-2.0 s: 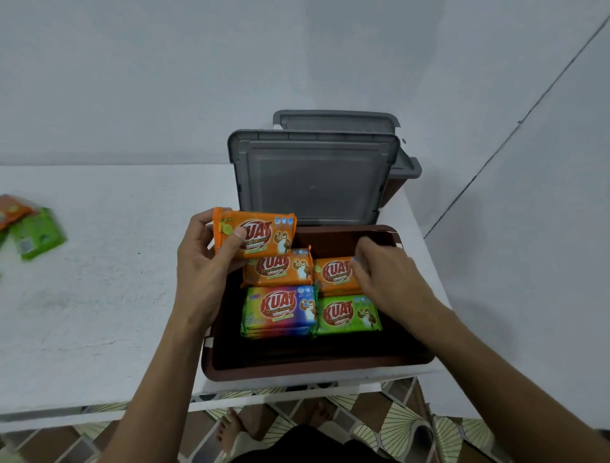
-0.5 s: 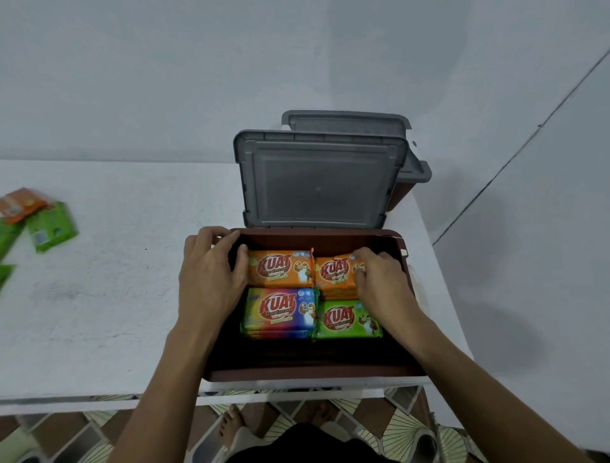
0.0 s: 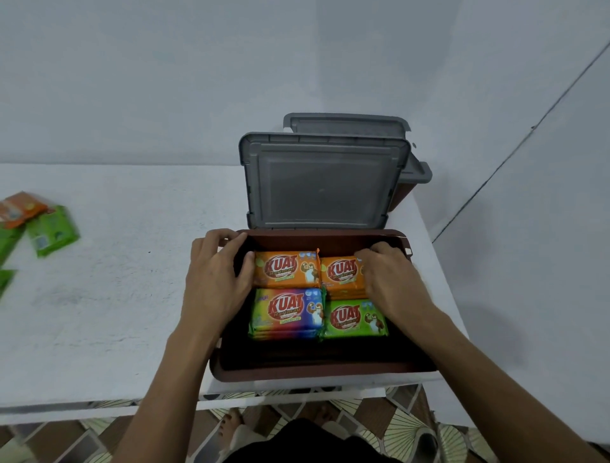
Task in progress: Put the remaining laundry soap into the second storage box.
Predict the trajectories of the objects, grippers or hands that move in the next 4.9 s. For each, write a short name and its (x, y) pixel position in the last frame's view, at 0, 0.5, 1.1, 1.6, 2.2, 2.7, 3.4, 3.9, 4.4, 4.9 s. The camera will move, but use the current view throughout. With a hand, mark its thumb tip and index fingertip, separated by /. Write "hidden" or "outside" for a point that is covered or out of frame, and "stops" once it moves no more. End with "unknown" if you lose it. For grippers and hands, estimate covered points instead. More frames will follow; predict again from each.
green soap packet: (52, 231) (52, 231) (52, 231) (52, 231) (40, 224) (38, 205) (154, 180) (294, 228) (376, 299) (364, 321)
green soap packet: (8, 241) (8, 241) (8, 241) (8, 241) (9, 246) (7, 234) (126, 201) (221, 210) (269, 224) (274, 227)
left hand: (248, 253)/(241, 235) (242, 259)/(238, 241) (174, 249)/(179, 233) outside outside outside (107, 212)/(92, 189) (205, 205)/(195, 171) (272, 228)/(243, 199) (282, 233)/(257, 200)
right hand: (352, 273)/(352, 252) (351, 281)/(346, 262) (257, 190)/(247, 183) (49, 191)/(46, 185) (40, 247)/(44, 224) (63, 184)/(60, 199) (200, 176)/(182, 169) (324, 226)/(315, 211) (378, 295)/(365, 278) (366, 310)/(355, 294)

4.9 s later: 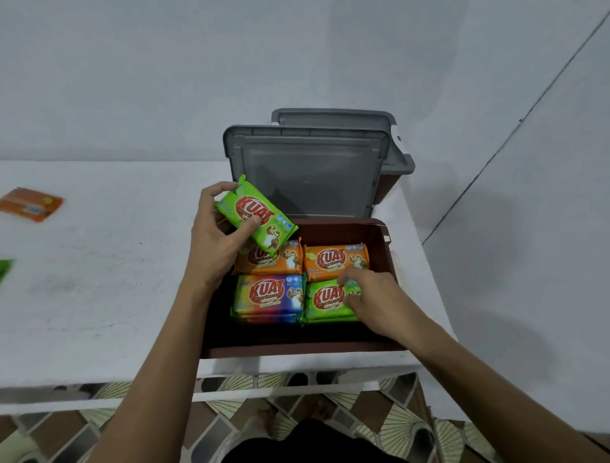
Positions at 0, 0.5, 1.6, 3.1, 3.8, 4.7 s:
green soap packet: (255, 215) (266, 223) (342, 286) (338, 301) stops
green soap packet: (4, 268) (4, 268) (4, 268) (4, 268) outside (11, 276)
left hand: (261, 218)/(237, 187) (272, 224)/(243, 198) (247, 229)/(244, 230) (183, 238)/(188, 232) outside (3, 266)/outside
right hand: (345, 294)/(335, 279) (346, 268)/(345, 253) (361, 275)/(351, 259) (227, 217)/(227, 206) outside/(5, 191) (20, 182)/(26, 193)

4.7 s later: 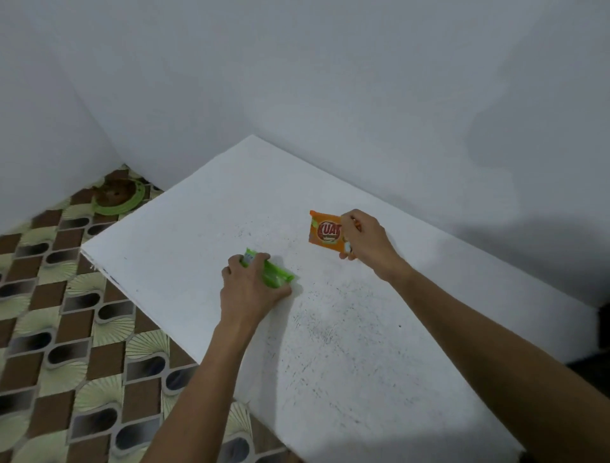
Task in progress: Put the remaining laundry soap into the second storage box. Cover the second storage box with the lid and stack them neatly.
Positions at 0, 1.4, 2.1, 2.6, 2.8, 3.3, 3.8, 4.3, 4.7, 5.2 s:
green soap packet: (268, 270) outside outside outside outside outside outside outside stops
orange soap packet: (332, 232) outside outside outside stops
gray storage box lid: (591, 372) (591, 372) (591, 372) (591, 372) (591, 372) (591, 372) (591, 372) (591, 372) (591, 372) outside
left hand: (292, 284)/(268, 255) outside outside outside outside outside outside outside outside outside
right hand: (344, 217)/(338, 224) outside outside outside outside outside outside outside outside outside

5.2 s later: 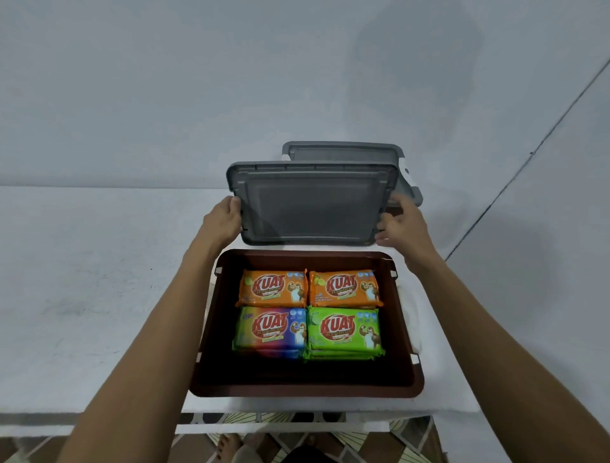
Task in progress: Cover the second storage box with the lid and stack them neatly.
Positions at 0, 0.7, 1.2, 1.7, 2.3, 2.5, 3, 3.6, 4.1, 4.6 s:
gray storage box lid: (312, 203) (317, 223) (306, 291) (305, 312) (308, 302) (309, 285) (306, 285) (310, 286) (354, 262) (357, 255)
brown storage box: (308, 325) (308, 325) (308, 325) (303, 379) (305, 366) (306, 352) (303, 353) (307, 353) (351, 323) (355, 316)
left hand: (233, 196)/(241, 211) (217, 215)/(224, 202) (216, 278)/(218, 251) (218, 296)/(215, 266) (221, 284)/(220, 257) (227, 269)/(224, 243) (229, 272)/(216, 257) (219, 272)/(228, 254) (283, 248)/(277, 230) (287, 242)/(280, 225)
right hand: (381, 215)/(383, 199) (401, 211)/(401, 215) (396, 286)/(392, 260) (394, 320)/(394, 295) (393, 304)/(393, 287) (388, 284)/(395, 259) (391, 285)/(396, 263) (381, 268)/(382, 249) (422, 246)/(422, 230) (421, 236)/(419, 221)

